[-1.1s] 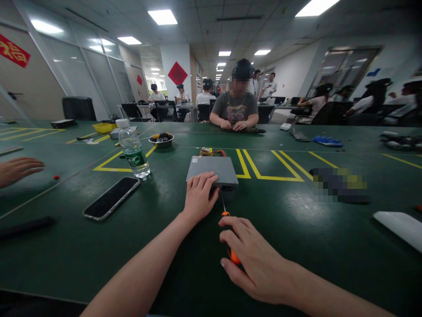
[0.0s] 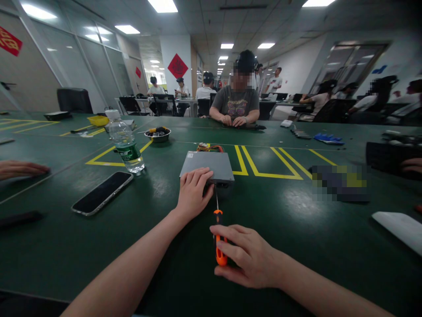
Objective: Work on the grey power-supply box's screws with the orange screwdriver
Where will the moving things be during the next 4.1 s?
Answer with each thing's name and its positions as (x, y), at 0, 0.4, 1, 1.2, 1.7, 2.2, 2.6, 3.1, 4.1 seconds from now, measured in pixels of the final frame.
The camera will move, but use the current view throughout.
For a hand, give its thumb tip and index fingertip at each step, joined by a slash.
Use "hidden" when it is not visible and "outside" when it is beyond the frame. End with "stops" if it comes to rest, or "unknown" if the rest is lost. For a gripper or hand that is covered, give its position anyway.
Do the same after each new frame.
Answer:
orange and black screwdriver: (219, 227) (221, 227) (225, 225) (245, 229) (244, 224) (237, 225) (236, 226) (240, 226) (235, 227)
right hand: (219, 268)/(210, 250) (220, 266)/(213, 252) (228, 261)/(218, 241) (246, 261)/(233, 243) (249, 253)/(239, 238) (243, 265)/(229, 241) (233, 274)/(232, 246) (237, 257)/(238, 249) (233, 262)/(230, 243)

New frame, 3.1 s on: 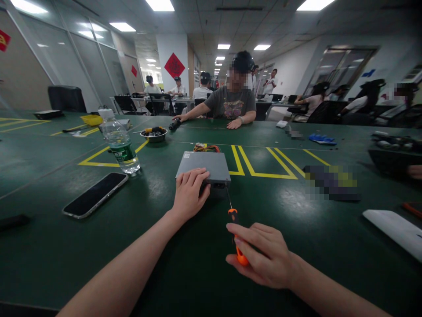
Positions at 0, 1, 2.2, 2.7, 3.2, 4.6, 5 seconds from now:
orange and black screwdriver: (235, 226) (230, 227) (234, 226) (233, 226) (235, 225) (225, 228) (223, 225)
right hand: (233, 258)/(234, 249) (229, 263)/(226, 243) (231, 263)/(232, 238) (230, 263)/(230, 240) (235, 265)/(233, 237) (228, 262)/(225, 242) (226, 258)/(223, 239)

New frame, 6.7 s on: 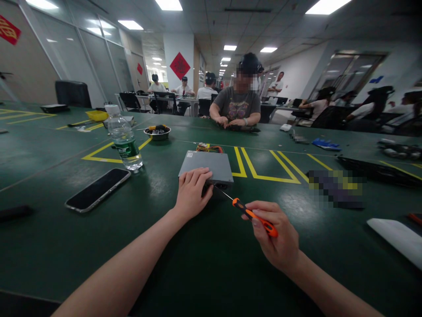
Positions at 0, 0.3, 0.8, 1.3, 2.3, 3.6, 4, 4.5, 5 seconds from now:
orange and black screwdriver: (245, 210) (240, 217) (215, 228) stops
right hand: (256, 223)/(254, 215) (243, 228)/(240, 225) (212, 270)/(207, 247) (214, 268)/(208, 248) (215, 267)/(212, 246) (218, 269)/(208, 246) (214, 271)/(211, 244) (211, 273)/(208, 245) (212, 272)/(207, 244)

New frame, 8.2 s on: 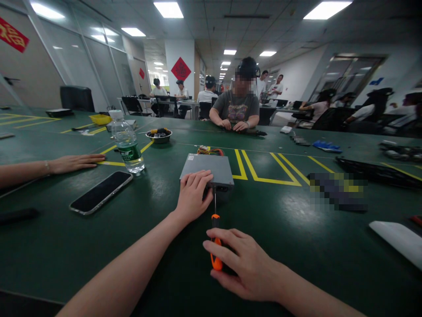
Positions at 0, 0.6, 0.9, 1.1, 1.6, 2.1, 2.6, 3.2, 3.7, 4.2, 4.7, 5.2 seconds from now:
orange and black screwdriver: (216, 231) (218, 230) (216, 230) (217, 231) (221, 230) (232, 245) (239, 235) (237, 232) (237, 230) (235, 231) (239, 229) (235, 230)
right hand: (214, 272)/(207, 248) (215, 272)/(212, 249) (215, 273)/(207, 245) (214, 273)/(214, 251) (218, 270)/(213, 245) (234, 286)/(226, 262) (241, 269)/(231, 247) (240, 266)/(230, 245) (241, 264)/(231, 244) (238, 269)/(226, 245) (242, 274)/(233, 243) (235, 276)/(229, 245)

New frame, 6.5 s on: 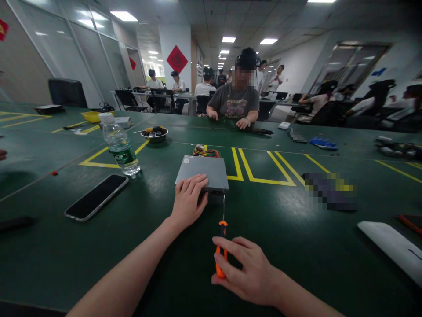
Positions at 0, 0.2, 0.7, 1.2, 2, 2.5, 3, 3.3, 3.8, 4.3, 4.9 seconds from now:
orange and black screwdriver: (222, 238) (223, 238) (223, 238) (223, 238) (225, 237) (218, 238) (216, 237) (217, 234) (214, 238) (217, 234) (208, 237)
right hand: (218, 277)/(217, 261) (221, 279)/(217, 259) (219, 275)/(217, 260) (221, 275)/(217, 256) (219, 279)/(220, 259) (218, 280)/(216, 261) (217, 277)/(215, 260) (219, 273)/(216, 258) (213, 277)/(205, 258) (214, 280)/(207, 251) (203, 281)/(199, 257)

